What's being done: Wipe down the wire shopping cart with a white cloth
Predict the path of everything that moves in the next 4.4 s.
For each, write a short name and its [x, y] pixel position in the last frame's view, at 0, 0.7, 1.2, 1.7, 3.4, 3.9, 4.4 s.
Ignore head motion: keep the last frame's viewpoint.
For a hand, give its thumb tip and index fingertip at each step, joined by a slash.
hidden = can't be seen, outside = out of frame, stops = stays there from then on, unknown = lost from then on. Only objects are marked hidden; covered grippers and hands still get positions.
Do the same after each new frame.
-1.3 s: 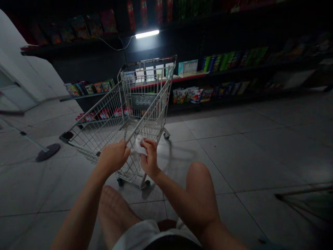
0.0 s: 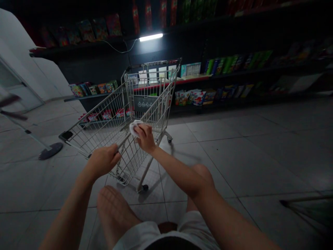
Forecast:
wire shopping cart: [131, 124] [127, 127] [126, 123] [127, 124] [125, 130] [125, 128] [123, 131]
white cloth: [136, 128] [140, 143] [133, 135] [128, 143] [131, 170] [123, 173] [109, 177]
left hand: [118, 153]/[115, 156] [122, 132]/[119, 138] [121, 133]/[117, 141] [123, 132]/[119, 140] [126, 131]/[125, 136] [127, 131]/[125, 136] [112, 126]/[112, 132]
right hand: [137, 135]/[134, 129] [144, 137]/[139, 133] [136, 135]/[133, 131] [133, 144]/[130, 142] [133, 173]/[129, 167] unknown

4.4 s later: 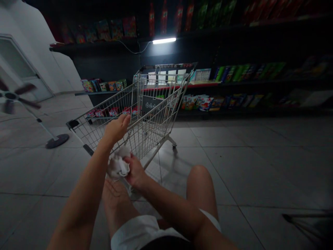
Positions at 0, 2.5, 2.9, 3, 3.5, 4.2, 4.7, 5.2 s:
wire shopping cart: [135, 124] hidden [136, 133] [136, 132] [138, 130] [139, 127] stops
white cloth: [119, 164] [136, 129] [138, 127] [133, 133] [153, 116] [153, 117] [148, 133] [148, 153]
right hand: [125, 155]/[120, 150] [125, 131]/[127, 132] [127, 123]/[127, 123] [122, 127]/[122, 128] [150, 117]/[146, 112] [151, 125]/[148, 123] [148, 137]/[145, 135] [147, 155]/[145, 156]

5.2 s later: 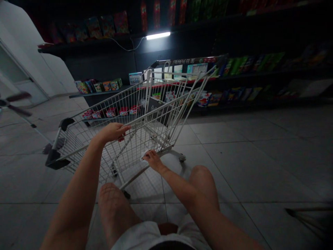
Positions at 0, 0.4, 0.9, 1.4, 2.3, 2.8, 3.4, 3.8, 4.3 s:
wire shopping cart: [135, 129] [137, 129] [135, 129] [133, 129] [132, 129] [132, 129] [123, 130] [115, 130] [115, 130]
white cloth: [146, 156] [155, 148] [150, 134] [159, 109] [166, 110] [126, 131] [192, 85] [184, 95] [162, 110]
left hand: [131, 127]/[124, 136] [130, 127]/[123, 137] [129, 128]/[122, 137] [128, 128]/[121, 137] [128, 127]/[120, 137] [125, 136]/[121, 136] unknown
right hand: [145, 159]/[143, 159] [155, 151]/[154, 153] [150, 136]/[146, 133] [159, 115]/[156, 111] [169, 114]/[166, 107] [132, 136]/[125, 134] [192, 86]/[191, 77] [186, 99]/[182, 91] [160, 117]/[157, 109]

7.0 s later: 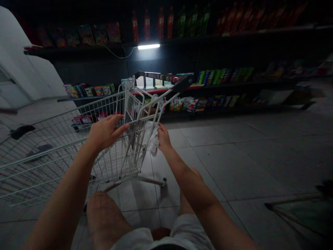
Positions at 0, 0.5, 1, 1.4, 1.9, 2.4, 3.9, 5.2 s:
wire shopping cart: [99, 140] [95, 142] [96, 139] [99, 138] [108, 133] [120, 127] [132, 124] [121, 127]
white cloth: hidden hidden [142, 148] [141, 146] [138, 139] [143, 131] [122, 150] [121, 128]
left hand: [127, 124]/[122, 118] [138, 123]/[129, 127] [135, 123]/[128, 128] [127, 127]/[118, 135] [108, 129]/[105, 139] [120, 136]/[113, 126] [89, 119]/[98, 124] [68, 141]/[61, 137]

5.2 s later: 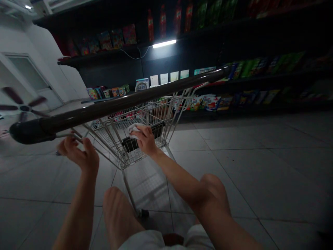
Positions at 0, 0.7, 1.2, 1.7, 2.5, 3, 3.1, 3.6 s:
wire shopping cart: [134, 129] [128, 130] [124, 132] [125, 130] [128, 131] [126, 133] stops
white cloth: [134, 130] [131, 116] [134, 117] [141, 110] [143, 97] [145, 88] [114, 97] hidden
left hand: [87, 141]/[82, 138] [121, 113]/[112, 111] [114, 113]/[108, 111] [111, 114]/[106, 107] [110, 113]/[105, 108] [113, 114]/[106, 109] [113, 114]/[106, 109] [110, 119]/[106, 113]
right hand: [137, 136]/[130, 134] [133, 126]/[126, 122] [138, 127]/[131, 125] [147, 117]/[140, 113] unknown

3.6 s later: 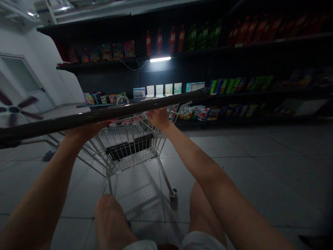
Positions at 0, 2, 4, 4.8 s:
wire shopping cart: [124, 138] [115, 135] [106, 141] [94, 144]
left hand: [112, 123]/[108, 117] [150, 112]/[146, 107] [134, 118]/[130, 110] [159, 124]/[151, 119]

